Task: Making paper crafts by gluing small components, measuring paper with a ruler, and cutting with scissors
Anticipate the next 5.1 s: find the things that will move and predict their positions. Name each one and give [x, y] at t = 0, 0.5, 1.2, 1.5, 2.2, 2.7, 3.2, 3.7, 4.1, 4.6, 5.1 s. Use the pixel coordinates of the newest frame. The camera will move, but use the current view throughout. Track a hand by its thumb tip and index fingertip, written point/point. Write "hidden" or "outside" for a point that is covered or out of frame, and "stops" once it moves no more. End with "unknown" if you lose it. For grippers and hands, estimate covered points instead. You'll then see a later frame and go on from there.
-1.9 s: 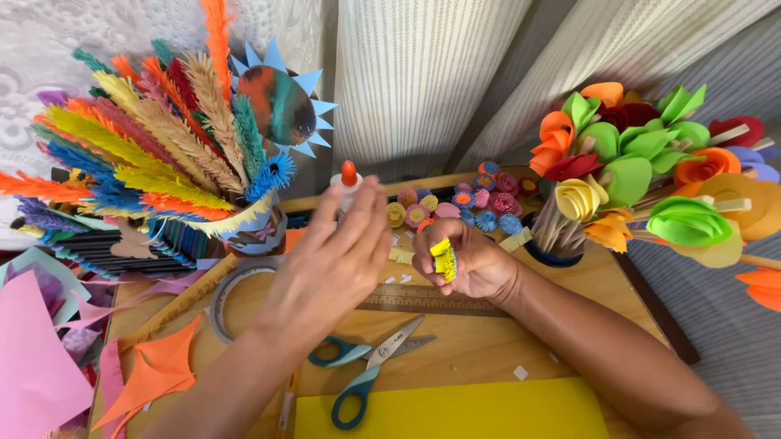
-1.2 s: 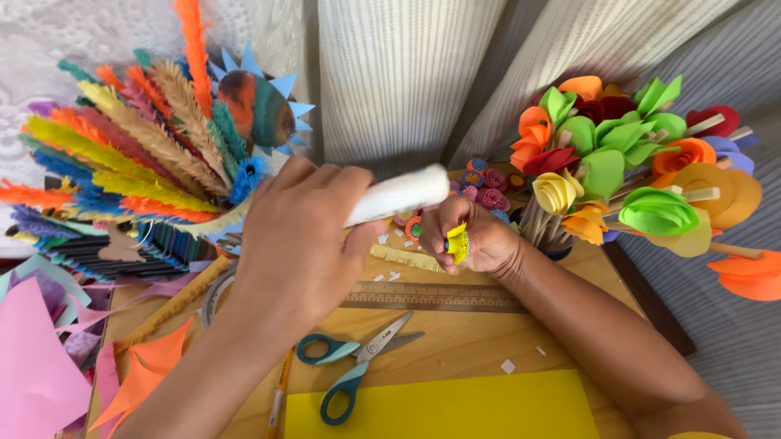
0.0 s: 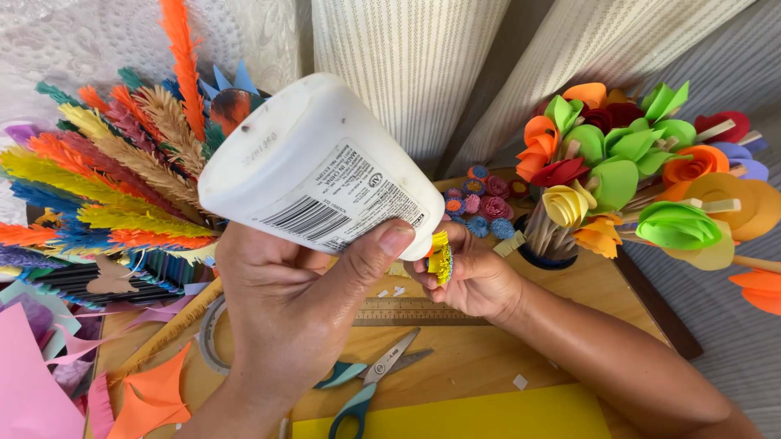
white glue bottle with orange cap: [332, 177] [327, 188] [325, 192] [327, 195] [343, 207] [355, 212] [346, 203] [360, 228] [262, 278] [306, 243] [323, 231]
yellow and blue fringed paper flower: [441, 259] [446, 265] [445, 272] [443, 274] [444, 280] [441, 281] [430, 277] [426, 266] stops
left hand: [401, 232]/[391, 215] [410, 249]/[401, 214] [408, 248]/[396, 217] [407, 254]/[399, 225] [417, 254]/[400, 220] [416, 257]/[375, 185] [405, 244]/[359, 167] [370, 272]/[338, 205] [322, 275]/[321, 270] [332, 257]/[341, 260] [340, 243]/[344, 249]
right hand: [451, 270]/[427, 248] [454, 272]/[426, 254] [449, 273]/[427, 259] [446, 273]/[429, 263] [449, 274]/[433, 272] [446, 275]/[428, 268] [438, 280]/[415, 269] [442, 273]/[417, 264] [441, 275]/[419, 256] stops

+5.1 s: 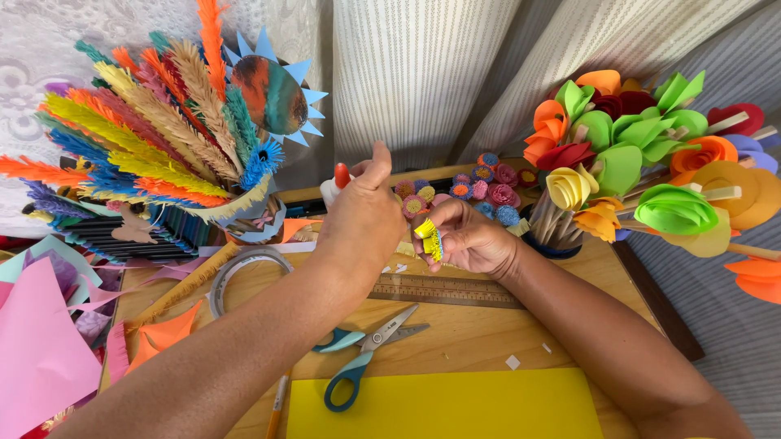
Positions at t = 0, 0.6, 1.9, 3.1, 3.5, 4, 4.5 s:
yellow and blue fringed paper flower: [430, 240] [436, 233] [403, 263] [410, 282] [401, 277] [396, 273] [395, 271]
left hand: [349, 211]/[352, 218] [389, 238]/[393, 206] [357, 272]/[363, 231] [397, 297]/[354, 227] [393, 289]/[362, 234] [396, 281]/[364, 235] [382, 284]/[373, 274]
right hand: [445, 247]/[426, 227] [451, 239]/[427, 232] [408, 273]/[396, 250] [429, 297]/[436, 280] [416, 288]/[419, 271] [417, 283]/[416, 271] [417, 288]/[413, 273]

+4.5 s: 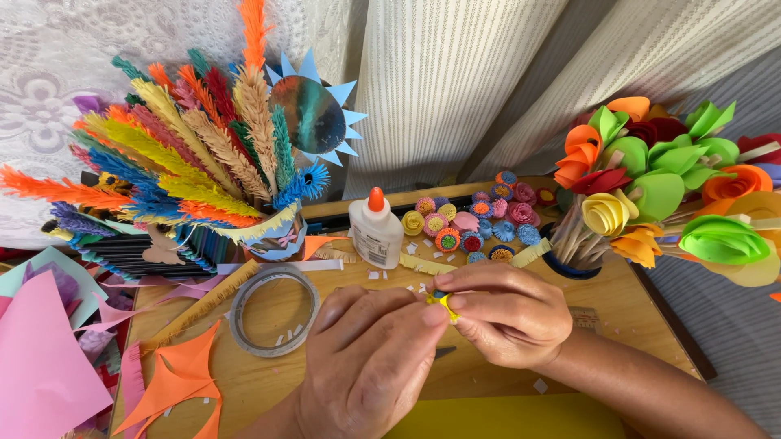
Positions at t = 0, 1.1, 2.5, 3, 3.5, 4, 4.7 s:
yellow and blue fringed paper flower: [442, 305] [451, 313] [447, 314] [445, 316] [448, 327] [445, 320] [442, 311]
left hand: [431, 320]/[431, 313] [433, 317]/[418, 295] [418, 313]/[431, 292] [423, 308]/[432, 290] [422, 316]/[434, 304] [431, 306]/[437, 301] [421, 303]/[429, 287]

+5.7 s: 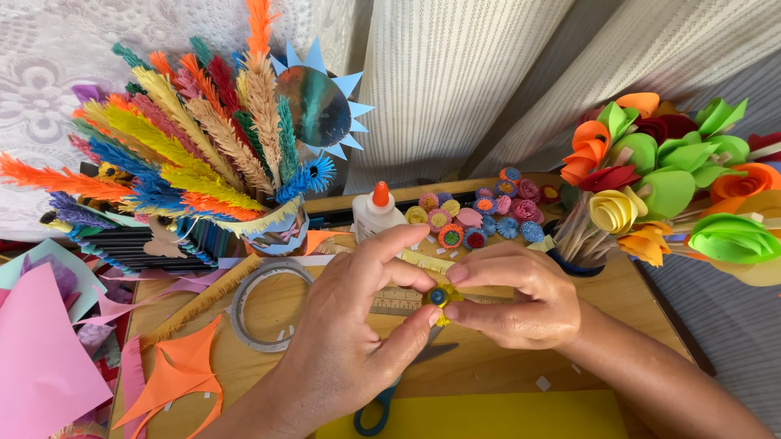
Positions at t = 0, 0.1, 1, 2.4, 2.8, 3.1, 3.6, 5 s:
left hand: [434, 309]/[422, 229] [431, 306]/[420, 232] [433, 306]/[415, 234] [431, 311]/[409, 228] [432, 314]/[411, 228] [420, 307]/[421, 235] [410, 310]/[448, 283] [429, 304]/[428, 267]
right hand: [447, 309]/[452, 308] [455, 310]/[451, 306] [455, 308]/[449, 303] [459, 312]/[452, 304] [456, 312]/[452, 304] [459, 311]/[453, 298] [461, 295]/[459, 284] [469, 319]/[466, 312]

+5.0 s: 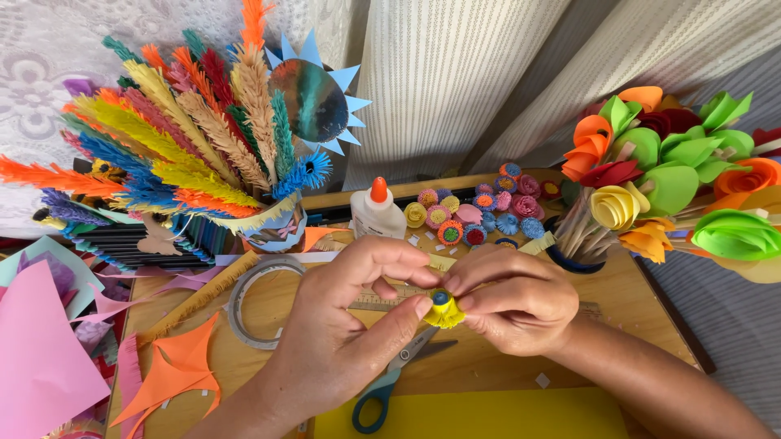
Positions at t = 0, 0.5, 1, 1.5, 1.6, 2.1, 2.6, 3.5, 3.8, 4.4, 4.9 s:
yellow and blue fringed paper flower: [443, 310] [440, 312] [436, 311] [427, 306] [429, 305] [418, 289] [422, 295] [422, 234] [424, 230] [439, 263] [444, 273]
left hand: [427, 300]/[426, 263] [431, 308]/[422, 248] [429, 310]/[412, 243] [423, 304]/[405, 242] [423, 300]/[406, 240] [402, 302]/[421, 234] [403, 286]/[433, 243] [430, 300]/[409, 306] [412, 287]/[411, 290] [413, 288]/[406, 288] [408, 275]/[409, 275]
right hand: [468, 315]/[464, 308] [461, 318]/[456, 309] [455, 312]/[452, 310] [449, 312]/[439, 304] [450, 309]/[437, 303] [457, 289]/[436, 275] [428, 289]/[416, 240] [432, 235]/[433, 222] [434, 234]/[435, 220] [458, 267]/[450, 250] [455, 276]/[455, 263]

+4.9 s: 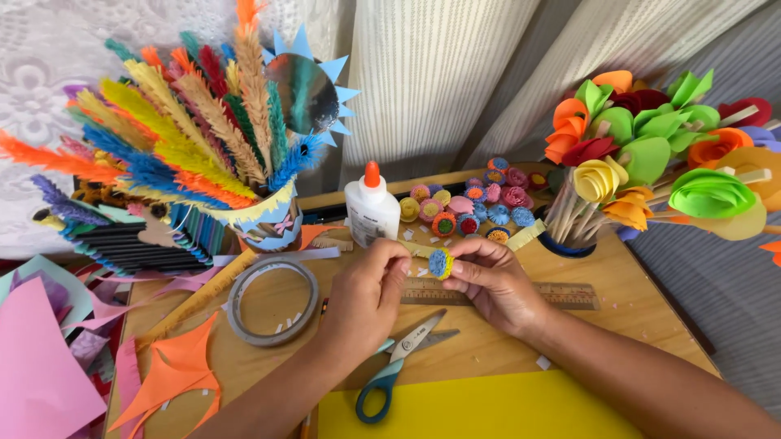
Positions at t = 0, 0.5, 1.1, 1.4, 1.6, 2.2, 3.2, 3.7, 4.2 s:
left hand: [405, 262]/[406, 262] [411, 258]/[415, 277] [410, 254]/[433, 267] [426, 272]/[412, 280] [428, 280]/[426, 283] [404, 249]/[403, 293] [412, 259]/[416, 288] [423, 271]/[422, 284] [426, 273]/[435, 268]
right hand: [452, 267]/[450, 255] [455, 277]/[452, 267] [458, 272]/[453, 261] [464, 267]/[458, 257] [465, 267]/[457, 257] [446, 285]/[450, 263] [448, 277]/[449, 268] [449, 275]/[453, 266] [444, 281]/[449, 273]

